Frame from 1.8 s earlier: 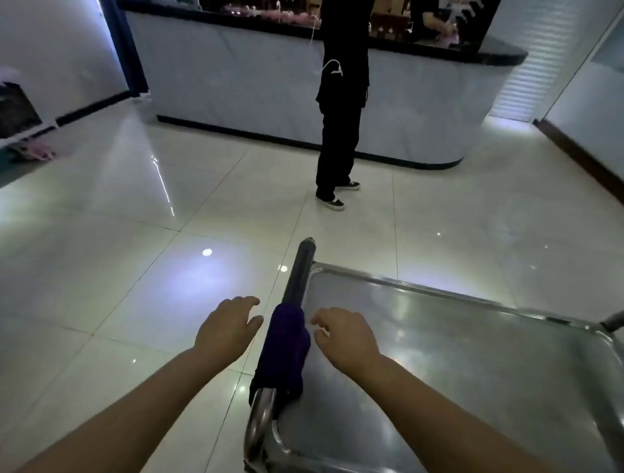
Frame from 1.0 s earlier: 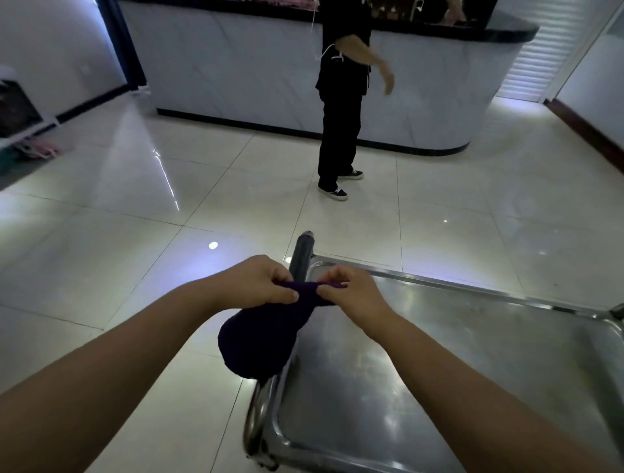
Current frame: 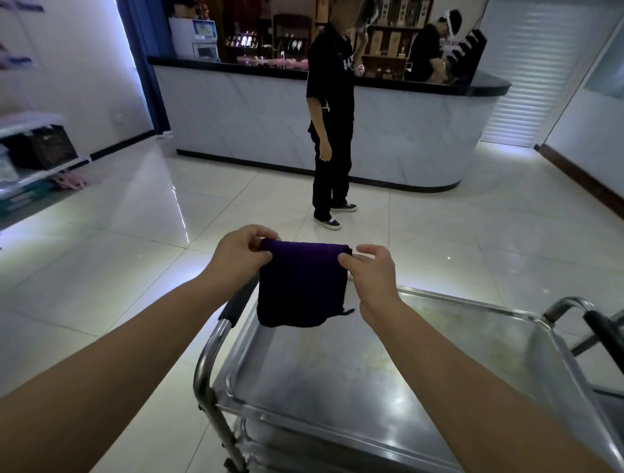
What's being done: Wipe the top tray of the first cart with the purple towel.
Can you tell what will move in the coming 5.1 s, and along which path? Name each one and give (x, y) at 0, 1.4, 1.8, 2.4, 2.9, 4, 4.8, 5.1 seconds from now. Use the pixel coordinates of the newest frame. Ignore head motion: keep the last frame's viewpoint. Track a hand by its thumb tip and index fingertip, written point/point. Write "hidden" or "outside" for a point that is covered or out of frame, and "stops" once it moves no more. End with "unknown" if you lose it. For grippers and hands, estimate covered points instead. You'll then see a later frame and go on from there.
purple towel: (303, 283) (263, 375) (263, 377) (280, 321) (293, 280) (285, 372) (329, 309) (337, 287)
left hand: (265, 257)/(276, 234) (236, 298)/(240, 277) (242, 293)/(241, 271) (248, 297)/(245, 277) (249, 292)/(251, 276) (250, 306)/(252, 296) (276, 360)/(288, 330) (274, 370)/(286, 329)
right hand: (341, 257)/(355, 243) (242, 377)/(253, 346) (233, 381)/(246, 348) (255, 330)/(262, 302) (272, 287)/(275, 266) (254, 380)/(267, 346) (306, 313)/(312, 290) (317, 292)/(318, 272)

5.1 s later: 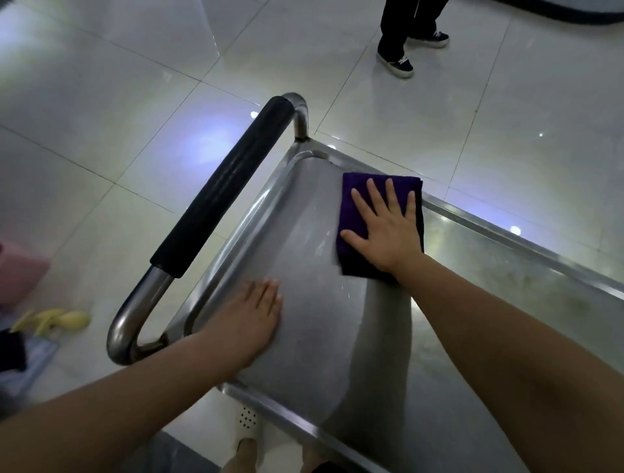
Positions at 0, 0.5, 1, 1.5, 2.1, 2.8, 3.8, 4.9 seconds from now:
purple towel: (381, 225) (383, 270) (341, 379) (369, 435) (433, 289) (464, 289) outside (529, 289)
left hand: (252, 342)/(280, 284) (257, 348)/(286, 290) (259, 350)/(286, 295) (306, 402)/(331, 330) (318, 361)/(334, 317) (306, 384)/(333, 315) (369, 422)/(401, 353) (406, 393)/(422, 352)
right hand: (344, 229)/(356, 188) (342, 271)/(366, 228) (297, 381)/(324, 330) (325, 429)/(350, 373) (396, 289)/(410, 245) (429, 280)/(456, 246) outside/(434, 424) (496, 282)/(517, 248)

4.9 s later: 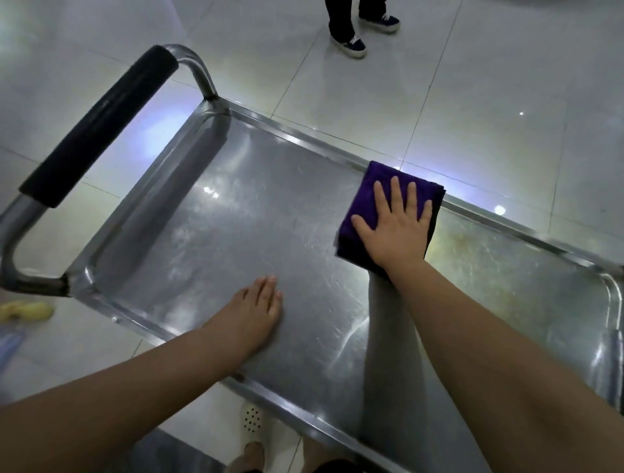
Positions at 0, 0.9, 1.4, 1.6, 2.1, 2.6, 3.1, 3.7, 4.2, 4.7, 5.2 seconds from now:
purple towel: (390, 218) (351, 396) (367, 442) (397, 394) (446, 266) (461, 259) (437, 399) outside (504, 350) (512, 276) (523, 351)
left hand: (261, 316)/(282, 281) (239, 364)/(280, 293) (310, 384)/(349, 324) (323, 382)/(355, 320) (331, 354)/(359, 313) (327, 361)/(358, 314) (320, 386)/(357, 321) (372, 423)/(415, 355) (398, 388)/(429, 331) (394, 372)/(425, 325) (389, 396)/(431, 332)
right hand: (356, 214)/(380, 182) (310, 390)/(343, 343) (330, 429)/(366, 382) (364, 374)/(396, 331) (414, 254)/(437, 222) (430, 249)/(455, 219) (401, 382)/(433, 343) (404, 472)/(445, 426) (459, 333)/(490, 291) (467, 267)/(496, 230) (477, 336)/(511, 298)

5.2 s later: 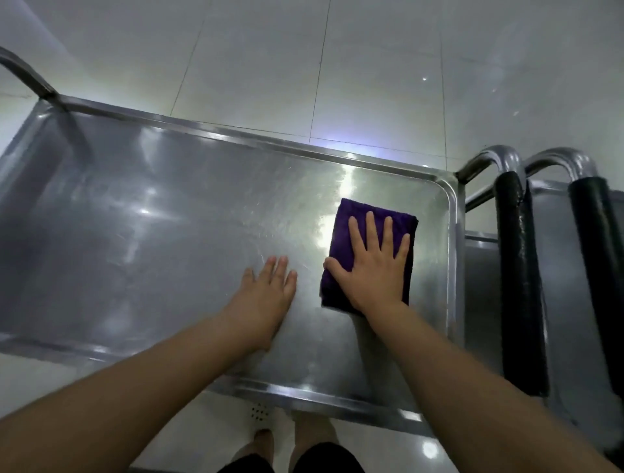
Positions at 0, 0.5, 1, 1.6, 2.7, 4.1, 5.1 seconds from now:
purple towel: (370, 257) (368, 393) (389, 335) (397, 209) (415, 416) (244, 403) (399, 380)
left hand: (266, 331)/(293, 264) (283, 333)/(290, 279) (331, 315)/(340, 266) (329, 298)/(343, 249) (331, 322)/(334, 275) (221, 350)/(246, 272) (216, 342)/(250, 265)
right hand: (329, 255)/(356, 216) (321, 390)/(356, 339) (345, 328)/(377, 281) (360, 207)/(382, 171) (373, 395)/(425, 365) (212, 386)/(262, 362) (377, 348)/(415, 326)

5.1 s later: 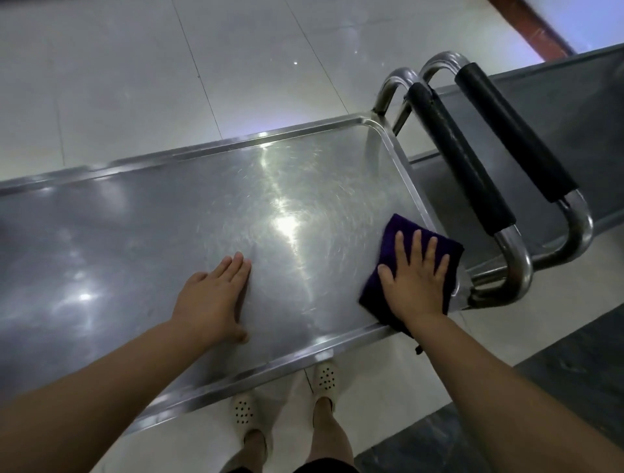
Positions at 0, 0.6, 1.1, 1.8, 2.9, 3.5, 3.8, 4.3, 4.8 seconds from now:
purple towel: (411, 276) (281, 298) (349, 250) (362, 220) (357, 189) (306, 191) (238, 203) (329, 164) (344, 146)
left hand: (253, 331)/(249, 250) (252, 327)/(232, 251) (250, 331)/(233, 251) (233, 273)/(213, 209) (230, 247)/(220, 234) (213, 248)/(202, 190) (209, 240)/(200, 185) (214, 242)/(204, 183) (215, 239)/(203, 180)
right hand: (383, 264)/(402, 231) (250, 301)/(251, 258) (321, 253)/(323, 213) (333, 215)/(349, 181) (330, 195)/(332, 158) (277, 188)/(295, 156) (205, 209)/(208, 175) (305, 172)/(304, 137) (318, 142)/(339, 116)

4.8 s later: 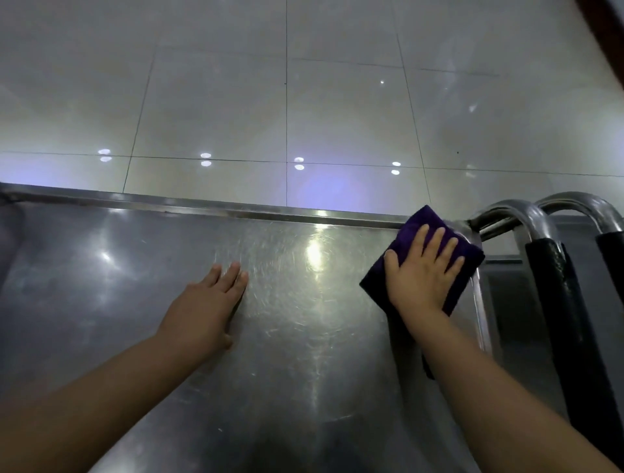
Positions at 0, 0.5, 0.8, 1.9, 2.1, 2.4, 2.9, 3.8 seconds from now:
purple towel: (422, 265) (280, 249) (306, 246) (475, 472) outside outside outside outside
left hand: (237, 334)/(247, 261) (229, 332)/(241, 258) (229, 333)/(242, 260) (235, 351)/(246, 276) (232, 355)/(239, 280) (222, 356)/(216, 306) outside/(96, 426) outside
right hand: (392, 250)/(427, 226) (245, 253)/(251, 212) (278, 250)/(272, 211) (445, 438)/(488, 413) outside/(466, 458) outside/(350, 460) outside/(297, 449) outside

